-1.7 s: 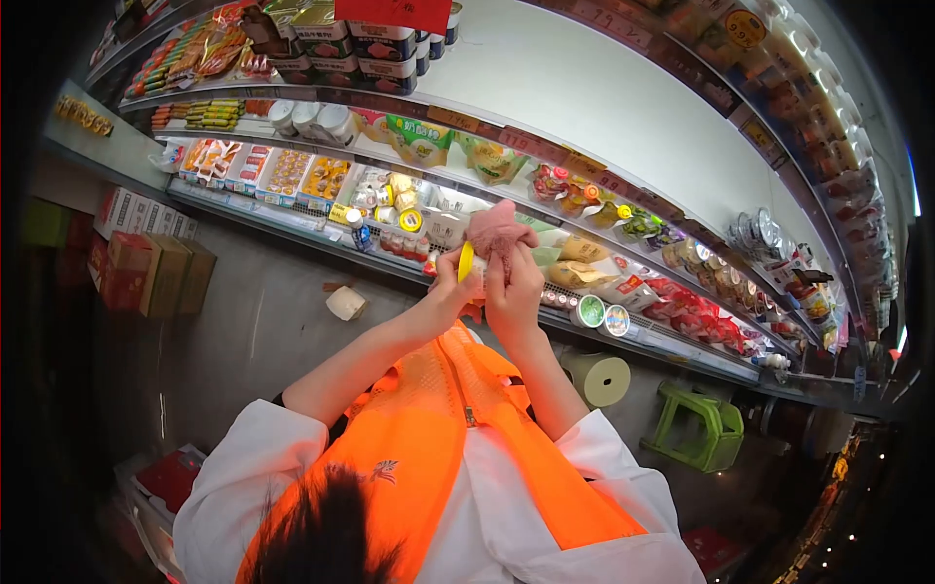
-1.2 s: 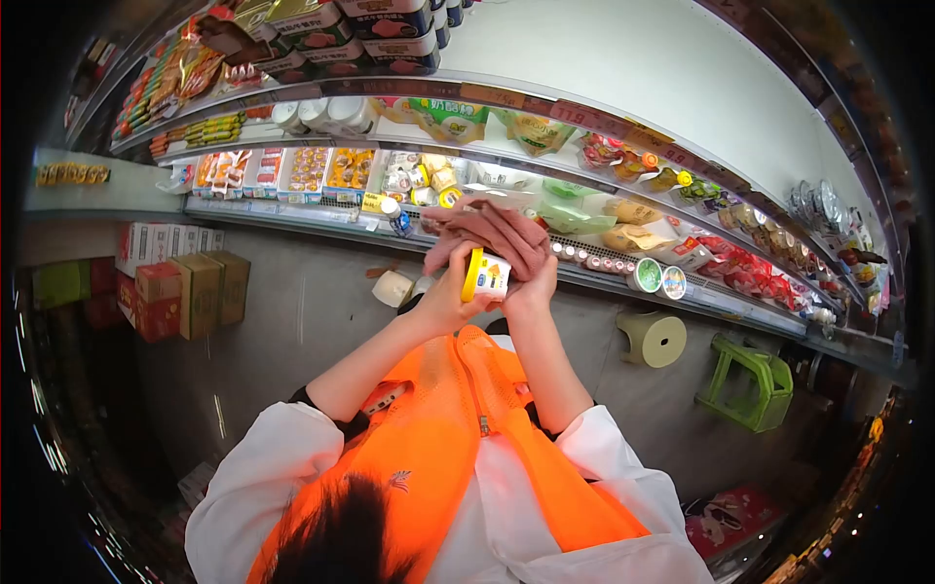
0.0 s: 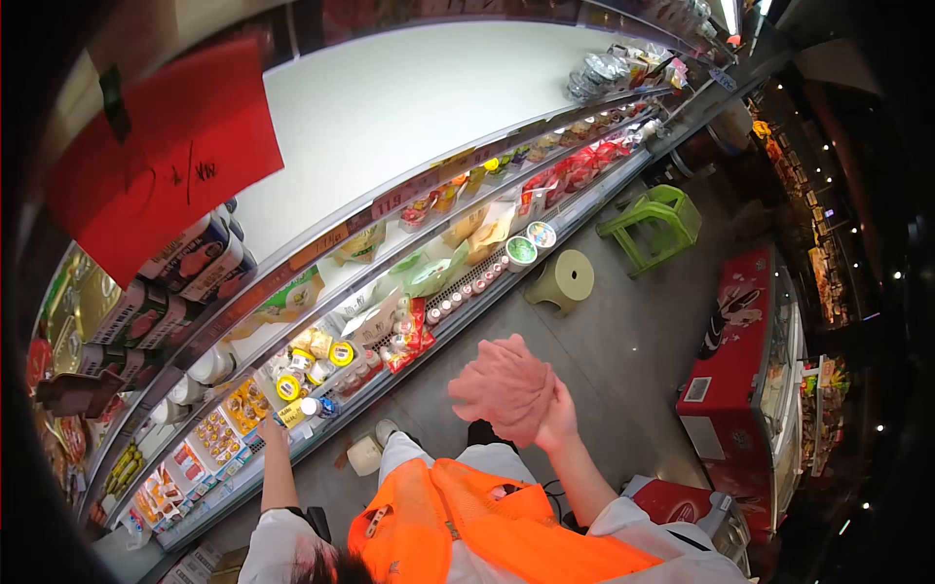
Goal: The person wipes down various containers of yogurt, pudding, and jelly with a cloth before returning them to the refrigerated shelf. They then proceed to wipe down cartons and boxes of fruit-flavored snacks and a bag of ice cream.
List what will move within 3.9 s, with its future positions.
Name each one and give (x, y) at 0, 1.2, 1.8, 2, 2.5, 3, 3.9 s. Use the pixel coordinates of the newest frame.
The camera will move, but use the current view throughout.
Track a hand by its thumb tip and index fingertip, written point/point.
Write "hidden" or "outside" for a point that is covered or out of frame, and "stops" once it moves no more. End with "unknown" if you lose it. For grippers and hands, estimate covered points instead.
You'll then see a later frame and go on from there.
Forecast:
pink cloth: (504, 387) (751, 280) (742, 188) (737, 163) (710, 139) (670, 143) (641, 136)
plastic-wrapped four-pack of yogurt cups: (599, 76) (599, 76) (599, 76) (598, 75) (601, 78) (630, 97) (646, 146)
left hand: (263, 408)/(261, 411) (577, 289)/(563, 264) (608, 100)/(580, 63) (608, 93)/(572, 57) (602, 96)/(584, 59) (627, 118)/(625, 83) (664, 154)/(658, 118)
right hand: (554, 373)/(522, 361) (748, 279)/(747, 271) (746, 184)/(743, 182) (737, 159)/(735, 157) (703, 138)/(701, 137) (661, 123)/(659, 123) (638, 134)/(628, 124)

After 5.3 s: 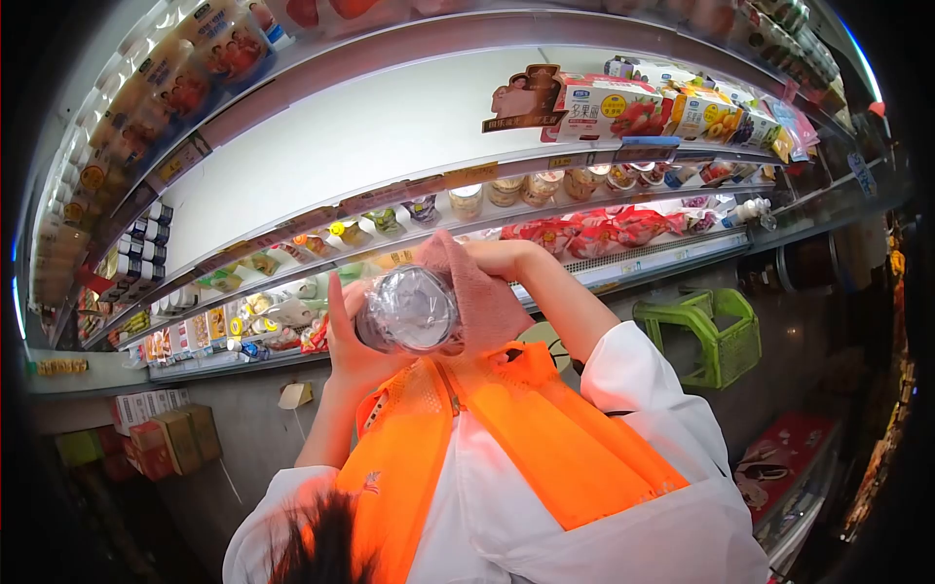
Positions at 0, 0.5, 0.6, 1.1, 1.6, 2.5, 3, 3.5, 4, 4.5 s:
pink cloth: (476, 296) (483, 258) (457, 242) (444, 273) (499, 230) (429, 285) (450, 272) (397, 241) (436, 272) (387, 246)
plastic-wrapped four-pack of yogurt cups: (408, 310) (387, 259) (382, 256) (385, 262) (429, 249) (354, 259) (355, 255) (340, 252) (392, 280) (391, 308)
left hand: (428, 338)/(328, 274) (355, 264)/(323, 257) (367, 267)/(338, 254) (371, 287)/(329, 267) (388, 340)/(332, 272) (370, 312)/(374, 294) (354, 295)/(323, 281) (376, 285)/(345, 268) (421, 328)/(380, 273) (424, 327)/(394, 286)
right hand: (424, 267)/(407, 275) (458, 219)/(476, 200) (418, 267)/(426, 239) (452, 211)/(423, 215) (495, 175)/(454, 183) (408, 217)/(399, 234) (425, 220)/(395, 218) (381, 246)/(399, 212) (406, 229)/(408, 222) (389, 285)/(376, 260)

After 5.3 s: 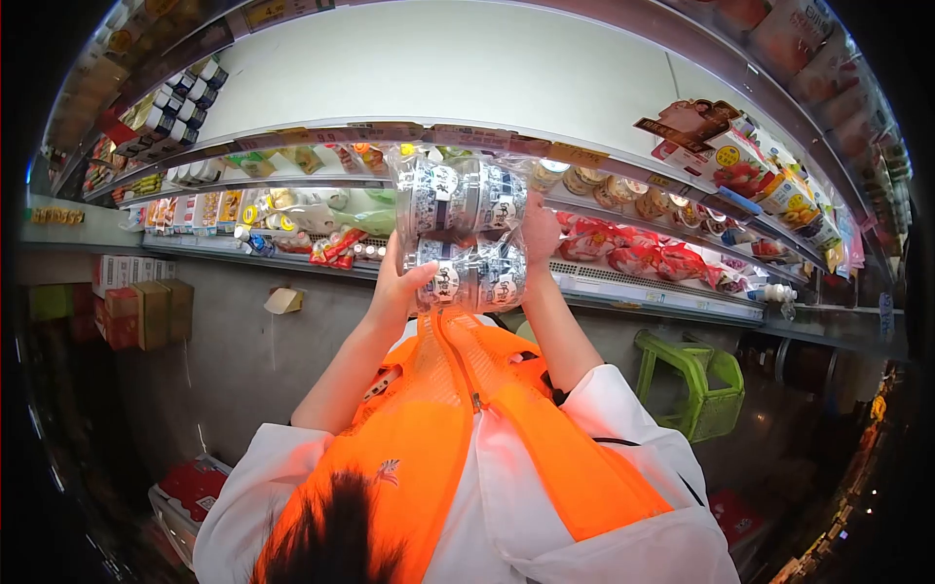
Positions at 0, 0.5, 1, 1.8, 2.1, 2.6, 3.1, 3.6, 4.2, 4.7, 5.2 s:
pink cloth: (538, 229) (427, 278) (344, 290) (545, 433) (637, 446) (643, 455) (645, 441) (672, 452) (724, 471) (715, 427) (726, 394)
plastic-wrapped four-pack of yogurt cups: (462, 234) (367, 225) (342, 229) (447, 286) (514, 303) (581, 282) (568, 268) stops
left hand: (430, 266)/(420, 221) (348, 263)/(310, 226) (347, 300)/(306, 258) (434, 311)/(427, 265) (502, 332)/(507, 282) (573, 295)/(591, 269) (563, 289)/(575, 259) (783, 460)/(780, 441) (767, 560)/(779, 534) (685, 348)/(677, 319) (685, 158)/(671, 90)
right hand: (510, 192)/(486, 182) (414, 249)/(394, 248) (329, 262)/(312, 247) (562, 437)/(582, 404) (632, 450)/(660, 437) (619, 462)/(639, 450) (623, 444)/(640, 433) (703, 438)/(722, 423) (732, 437)/(748, 425) (702, 395)/(714, 384) (715, 375)/(727, 363)

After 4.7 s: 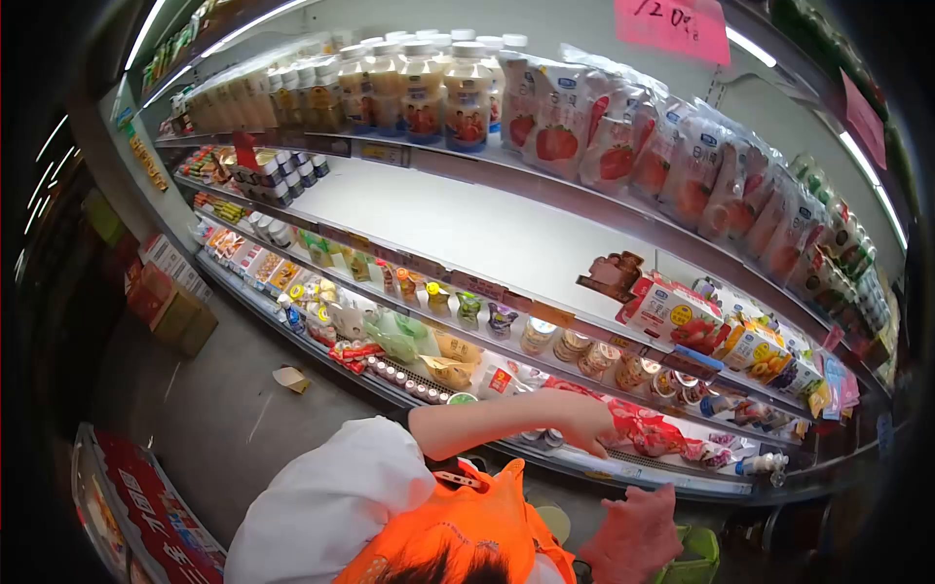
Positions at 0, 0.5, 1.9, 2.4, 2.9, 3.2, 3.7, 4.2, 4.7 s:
pink cloth: (633, 536) (648, 506) (641, 389) (515, 340) (544, 287) (511, 248) (554, 247) (521, 243) (541, 259)
red and white strawberry yogurt carton: (675, 315) (675, 315) (496, 252) (491, 245) (484, 262) (461, 247) (480, 240) (475, 234) (470, 236)
left hand: (598, 452)/(598, 434) (634, 315)/(629, 260) (465, 285)/(437, 252) (461, 268)/(448, 227) (455, 278)/(455, 238) (459, 264)/(455, 227) (452, 241)/(444, 216) (449, 210)/(448, 222) (445, 212)/(448, 228)
right hand: (619, 503)/(633, 495) (636, 489)/(651, 480) (634, 385)/(645, 363) (502, 329)/(516, 312) (529, 272)/(556, 260) (466, 263)/(484, 245) (582, 233)/(557, 218) (522, 227)/(512, 220) (531, 227)/(543, 225)

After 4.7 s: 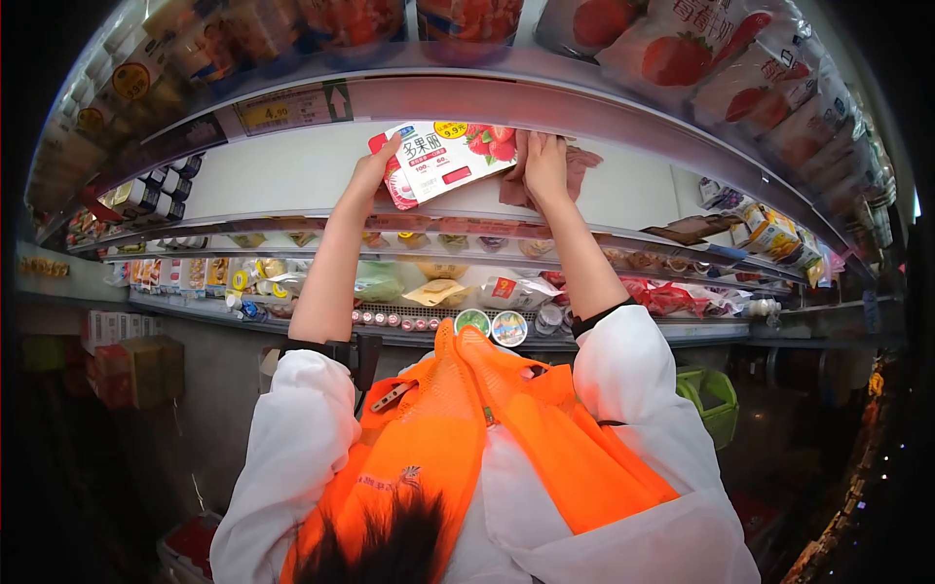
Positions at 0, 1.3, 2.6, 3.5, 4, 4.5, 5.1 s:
pink cloth: (552, 169) (486, 234) (698, 389) (800, 304) (780, 249) (775, 220) (759, 205)
red and white strawberry yogurt carton: (446, 161) (440, 157) (385, 124) (372, 133) stops
left hand: (397, 136)/(404, 153) (404, 168)/(437, 165) (396, 179)/(401, 150) (762, 232)/(764, 215) (761, 233)/(765, 219) (738, 182)/(731, 172) (720, 173)/(716, 161)
right hand: (532, 130)/(541, 120) (514, 170)/(471, 165) (728, 396)/(723, 383) (801, 293)/(810, 294) (787, 231)/(789, 230) (752, 190)/(746, 183) (767, 187)/(763, 181)

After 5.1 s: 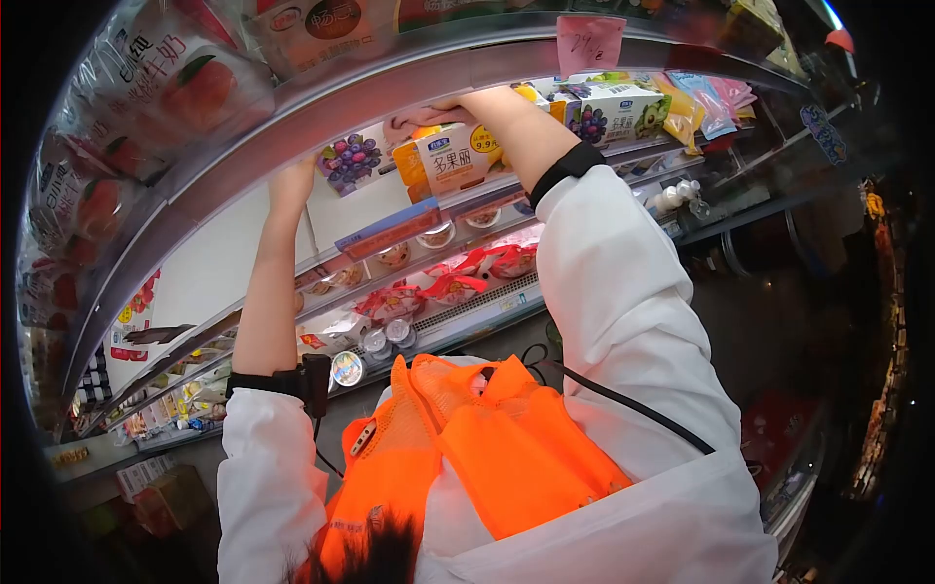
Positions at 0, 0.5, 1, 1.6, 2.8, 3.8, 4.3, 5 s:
pink cloth: (431, 115) (476, 106) (526, 100) (583, 129) (410, 202) (171, 283) (179, 279) (179, 279)
white and purple grape yogurt carton: (362, 156) (362, 156) (362, 156) (362, 156) (362, 156) (362, 156) (362, 156) (300, 179)
left hand: (316, 146)/(306, 138) (380, 138)/(370, 122) (431, 162)/(438, 126) (432, 159)/(438, 127) (401, 156)/(411, 128) (179, 286)/(161, 268) (284, 209)/(262, 171) (280, 141)/(268, 129)
right hand: (415, 87)/(418, 81) (523, 56)/(527, 47) (558, 95)/(532, 80) (571, 156)/(574, 121) (412, 232)/(406, 193) (274, 306)/(268, 266) (386, 280)/(381, 270) (555, 255)/(556, 228)

